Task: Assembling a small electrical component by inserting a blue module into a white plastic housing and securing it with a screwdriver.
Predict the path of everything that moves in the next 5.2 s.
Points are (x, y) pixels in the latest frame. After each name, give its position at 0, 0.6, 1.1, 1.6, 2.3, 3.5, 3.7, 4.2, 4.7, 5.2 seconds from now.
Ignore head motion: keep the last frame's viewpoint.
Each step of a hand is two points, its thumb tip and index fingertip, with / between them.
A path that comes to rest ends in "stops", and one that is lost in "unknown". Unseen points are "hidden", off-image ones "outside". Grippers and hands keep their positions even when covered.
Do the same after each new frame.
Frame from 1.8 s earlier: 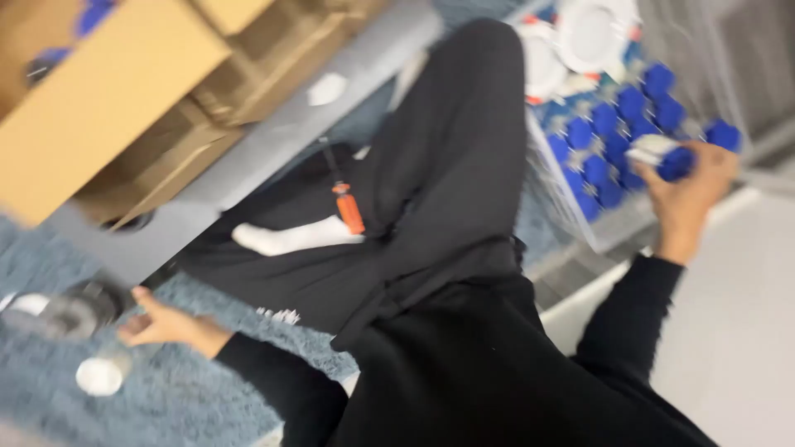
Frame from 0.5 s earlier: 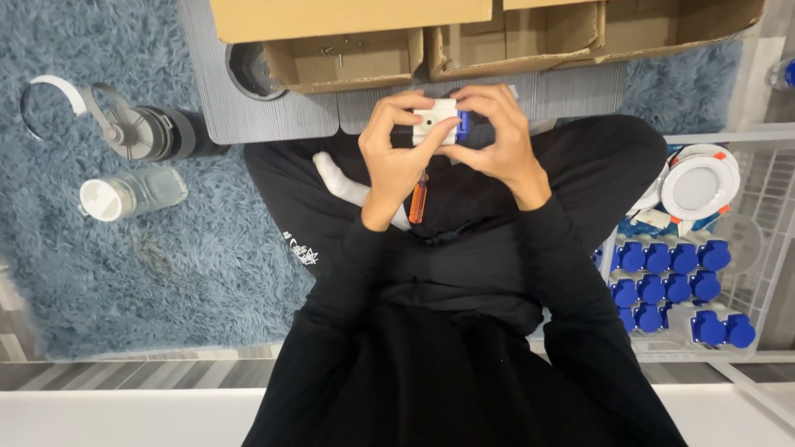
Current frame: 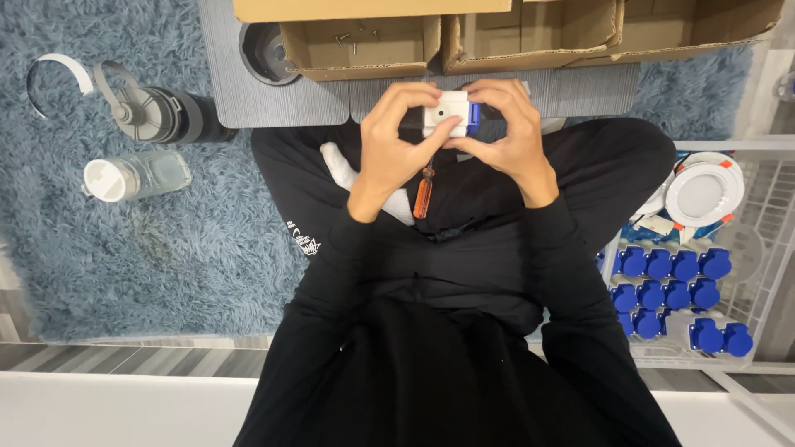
orange-handled screwdriver: (427, 176) (427, 176) (427, 176) (427, 176) (427, 176) (479, 163) (551, 169) (575, 137) (567, 133) (561, 141)
left hand: (454, 123)/(435, 106) (468, 125)/(439, 100) (455, 122)/(447, 106) (440, 123)/(461, 104) (485, 56)/(481, 53) (455, 128)/(448, 103) (455, 128)/(448, 102) (462, 132)/(447, 104) (462, 130)/(447, 105) (452, 134)/(447, 99)
right hand: (445, 142)/(470, 100) (446, 143)/(470, 98) (443, 144)/(470, 97) (443, 140)/(469, 96) (441, 141)/(467, 95) (496, 183)/(489, 173) (618, 167)/(621, 159) (664, 141)/(654, 132) (662, 129)/(649, 122) (623, 136)/(618, 136)

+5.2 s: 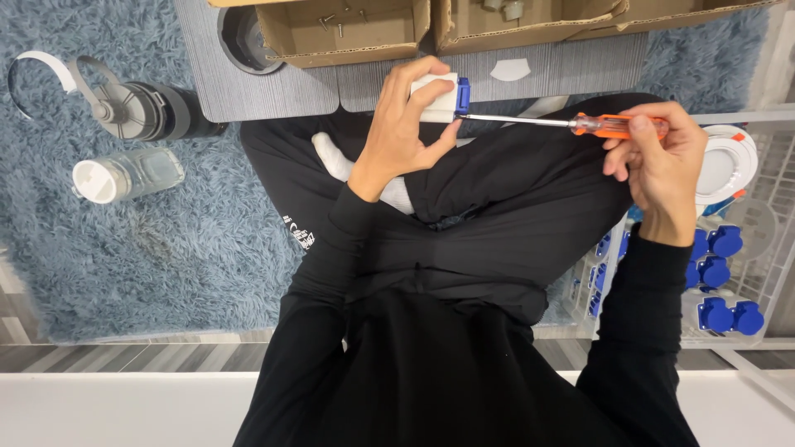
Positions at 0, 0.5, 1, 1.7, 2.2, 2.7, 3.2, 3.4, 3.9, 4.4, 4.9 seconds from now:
right hand: (639, 116)/(633, 116) (614, 135)/(610, 112) (607, 144)/(628, 118) (608, 141)/(626, 100) (614, 142)/(647, 106) (619, 139)/(649, 106) (615, 133)/(629, 109) (601, 153)/(624, 112) (616, 143)/(641, 120) (619, 144)/(640, 118) (621, 138)/(636, 124)

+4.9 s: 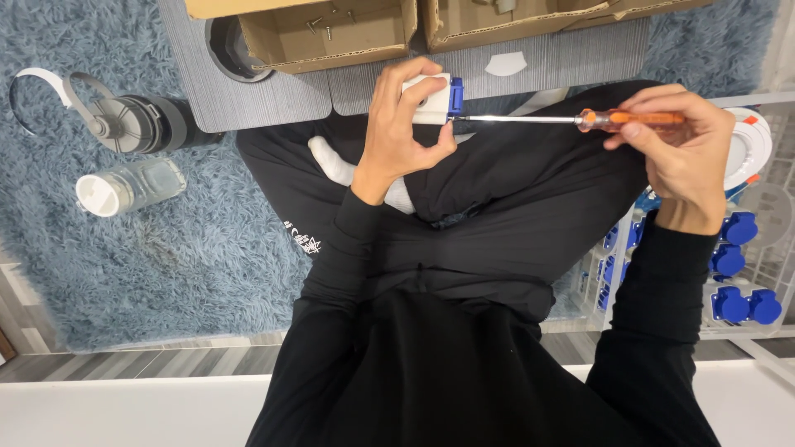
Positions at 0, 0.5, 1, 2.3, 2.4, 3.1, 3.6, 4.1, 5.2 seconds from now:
orange-handled screwdriver: (575, 119) (578, 123) (585, 121) (597, 117) (593, 116) (580, 119) stops
small metal screw: hidden hidden (472, 110) (371, 43) (362, 37) stops
left hand: (451, 122)/(442, 81) (456, 115)/(440, 78) (469, 107)/(465, 99) (437, 115)/(451, 84) (437, 115)/(451, 89) (475, 128)/(464, 82) (469, 120)/(462, 84) stops
right hand: (624, 129)/(639, 114) (628, 131)/(631, 113) (643, 131)/(643, 115) (678, 115)/(674, 107) (674, 115)/(671, 108) (657, 105)/(637, 104) (620, 139)/(640, 121) (619, 127)/(628, 109) (622, 136)/(643, 112)

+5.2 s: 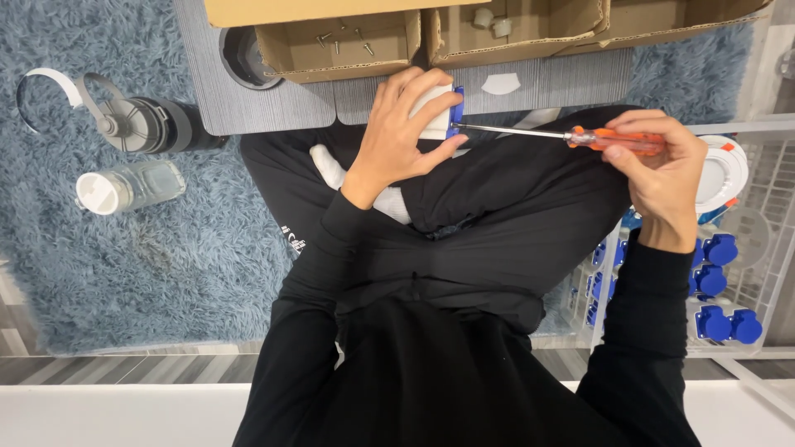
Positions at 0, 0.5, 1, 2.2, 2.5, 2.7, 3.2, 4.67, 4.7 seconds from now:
orange-handled screwdriver: (565, 137) (566, 137) (566, 138) (570, 137) (567, 141) (574, 136) (592, 135) (581, 134) (580, 135)
left hand: (462, 134)/(458, 98) (459, 133)/(456, 98) (450, 132)/(457, 98) (451, 133)/(456, 100) (453, 133)/(457, 99) (455, 126)/(456, 98) (444, 101)/(449, 97) (449, 127)/(451, 108) (451, 128)/(452, 112)
right hand: (607, 153)/(626, 132) (608, 151)/(621, 132) (611, 145)/(620, 132) (611, 159)/(629, 129) (618, 137)/(615, 132) (620, 145)/(625, 136) (646, 147)/(649, 138) (664, 136)/(661, 131) (661, 137)/(659, 132)

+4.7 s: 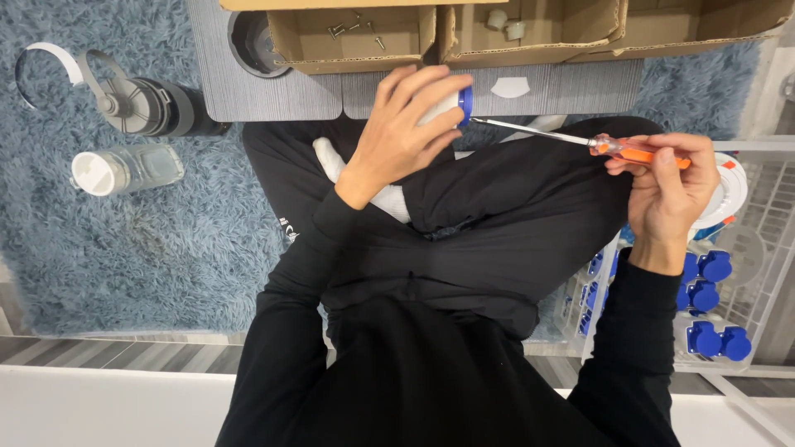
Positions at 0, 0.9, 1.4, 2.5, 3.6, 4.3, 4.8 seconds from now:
orange-handled screwdriver: (586, 143) (570, 148) (565, 152) (572, 141) (571, 139) (573, 142) (588, 148)
left hand: (459, 128)/(461, 112) (460, 133)/(472, 116) (456, 134)/(478, 116) (458, 135)/(479, 110) (459, 131)/(479, 111) (461, 129)/(479, 110) (478, 129)/(480, 107)
right hand: (666, 149)/(665, 144) (631, 148)/(623, 149) (643, 141)/(613, 127) (608, 165)/(634, 141) (617, 150)/(637, 119) (625, 131)/(613, 132) (635, 164)/(646, 146)

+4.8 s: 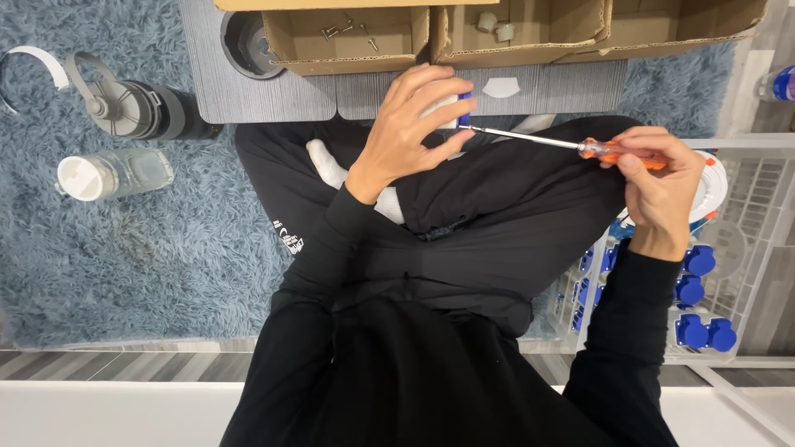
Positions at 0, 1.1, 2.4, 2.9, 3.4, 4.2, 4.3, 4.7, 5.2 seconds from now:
orange-handled screwdriver: (575, 147) (599, 126) (568, 149) (559, 150) (560, 154) (558, 149) (559, 149) (560, 149) (565, 139)
left hand: (470, 128)/(473, 106) (466, 132)/(448, 70) (458, 136)/(463, 116) (456, 136)/(466, 117) (453, 138)/(463, 119) (452, 138)/(459, 119) (452, 138)/(458, 121) (453, 136)/(460, 119) (448, 131)/(460, 112)
right hand: (620, 162)/(630, 144) (656, 152)/(658, 139) (637, 145)/(630, 144) (606, 163)/(611, 147) (626, 140)/(599, 140) (599, 148)/(612, 141) (594, 154)/(613, 141) (619, 137)/(607, 138) (598, 155)/(618, 125)

